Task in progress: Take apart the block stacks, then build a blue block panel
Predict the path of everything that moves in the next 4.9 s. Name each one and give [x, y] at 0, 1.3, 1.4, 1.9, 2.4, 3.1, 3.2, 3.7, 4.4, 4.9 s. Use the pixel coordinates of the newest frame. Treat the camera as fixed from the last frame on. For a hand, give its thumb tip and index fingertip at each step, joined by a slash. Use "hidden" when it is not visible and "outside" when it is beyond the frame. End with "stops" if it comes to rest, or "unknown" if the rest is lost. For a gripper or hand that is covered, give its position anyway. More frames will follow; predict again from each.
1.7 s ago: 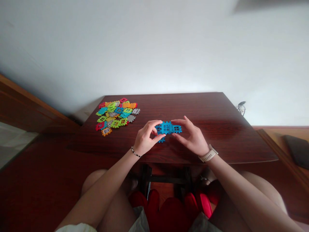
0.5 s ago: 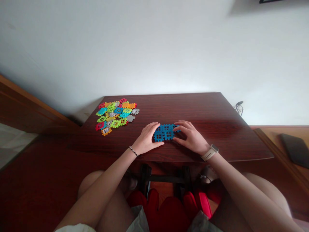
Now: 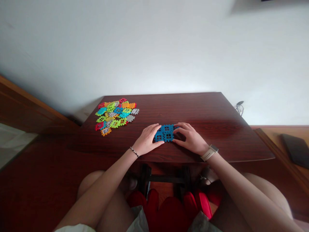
left hand: [163, 142]/[163, 126] [163, 143]/[163, 129] [163, 143]/[163, 129] [163, 143]/[164, 129] [162, 143]/[166, 135] [162, 143]/[166, 136] [162, 143]/[166, 136] [163, 142]/[166, 136] [163, 143]/[166, 136] [164, 143]/[167, 139]
right hand: [173, 140]/[173, 135] [172, 140]/[172, 135] [173, 140]/[172, 135] [174, 140]/[173, 134] [174, 141]/[171, 133] [174, 141]/[170, 134] [174, 141]/[170, 134] [174, 140]/[170, 136] [171, 143]/[167, 135] [171, 142]/[167, 134]

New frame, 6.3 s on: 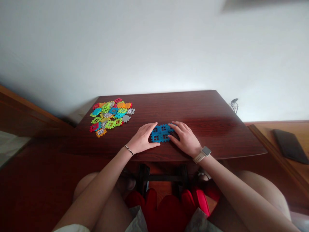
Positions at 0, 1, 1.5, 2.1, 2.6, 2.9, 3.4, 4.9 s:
blue block panel: [162, 131] [160, 125] [164, 127] [166, 129] [166, 129] [166, 130] [165, 127] [165, 127]
blue window tile: [165, 137] [162, 130] [165, 134] stops
left hand: [158, 144]/[159, 123] [154, 136]/[152, 115] [157, 140]/[156, 118] [159, 142]/[158, 120] stops
right hand: [169, 136]/[168, 125] [176, 128]/[176, 119] [182, 124]/[177, 118] [174, 126]/[173, 124] [174, 126]/[174, 124] [174, 126]/[174, 125] [173, 126]/[173, 123] [173, 126]/[172, 132]

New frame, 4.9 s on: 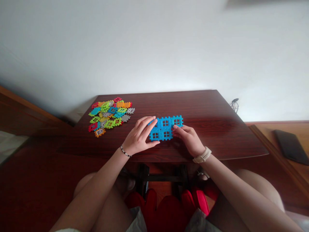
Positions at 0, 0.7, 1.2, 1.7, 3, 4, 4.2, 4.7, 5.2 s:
left hand: [159, 141]/[159, 121] [159, 139]/[159, 119] [159, 139]/[163, 127] [158, 138]/[160, 126] [157, 142]/[159, 131] [152, 134]/[153, 124] [139, 121]/[139, 114] [119, 114]/[115, 111] [119, 114]/[115, 113]
right hand: [174, 126]/[172, 132] [170, 129]/[169, 136] [170, 130]/[169, 136] [174, 126]/[170, 130] [177, 130]/[176, 122] [175, 132]/[174, 124] stops

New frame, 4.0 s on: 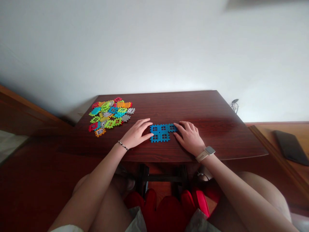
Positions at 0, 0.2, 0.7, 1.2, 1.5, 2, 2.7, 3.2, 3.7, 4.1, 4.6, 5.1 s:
blue window tile: [113, 110] [113, 110] [113, 110] [113, 112] [114, 112] [112, 114] [114, 112] [115, 111] [141, 117] [156, 126] [159, 126] [168, 130]
left hand: [152, 134]/[153, 125] [139, 121]/[139, 114] [120, 114]/[115, 111] [119, 114]/[115, 113] [114, 114]/[114, 115] [114, 116]/[110, 113] [118, 115]/[113, 109] [114, 111]/[114, 111] [140, 117]/[138, 117] [154, 125]/[152, 125] [157, 126]/[155, 125] [163, 137]/[164, 125]
right hand: [175, 133]/[174, 124] [175, 133]/[174, 124] [175, 133]/[174, 124] [175, 133]/[174, 124] [175, 133]/[174, 124] [175, 133]/[174, 124] [175, 133]/[174, 124] [175, 133]/[174, 124] [176, 129]/[175, 117] [166, 128]/[165, 125] [167, 125]/[164, 124] [172, 129]/[170, 125]

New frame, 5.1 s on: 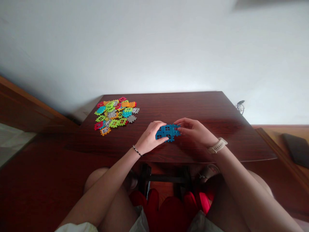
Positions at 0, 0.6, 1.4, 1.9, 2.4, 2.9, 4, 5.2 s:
blue window tile: [174, 131] [180, 138] [180, 136] stops
left hand: [167, 138]/[168, 126] [171, 144]/[170, 125] stops
right hand: [177, 129]/[175, 125] [183, 136]/[181, 133] [181, 135]/[181, 132] [183, 135]/[181, 132] [182, 136]/[178, 133] [180, 136]/[177, 132] [180, 147]/[175, 141] [178, 142]/[175, 138]

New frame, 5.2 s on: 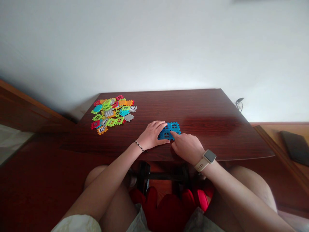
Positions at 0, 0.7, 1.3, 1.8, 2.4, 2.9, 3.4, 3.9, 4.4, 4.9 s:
blue block panel: [167, 131] [168, 131] [167, 131] [168, 131] [167, 131] [168, 131] [168, 132] [168, 131] [167, 124] [167, 122]
blue window tile: [166, 135] [167, 136] [167, 135] [167, 135] [167, 135] [168, 136] [168, 136] [168, 135] [167, 130] [169, 127]
blue window tile: [176, 134] [178, 135] [177, 135] [177, 135] [177, 135] [177, 135] [178, 136] [178, 135] [177, 129] [180, 125]
left hand: [170, 143]/[169, 125] [170, 142]/[169, 125] [170, 142]/[170, 124] [170, 142]/[169, 124] [170, 141]/[168, 123] [169, 143]/[166, 119] [158, 143]/[157, 119] [158, 140]/[157, 119] [153, 124]/[151, 116] [151, 120]/[155, 121]
right hand: [175, 141]/[173, 137] [184, 139]/[179, 132] [182, 140]/[177, 132] [177, 143]/[172, 135] [178, 151]/[173, 145] [177, 136]/[172, 120] [177, 140]/[173, 119] [177, 140]/[174, 114] [177, 126]/[177, 118] [179, 121]/[180, 119]

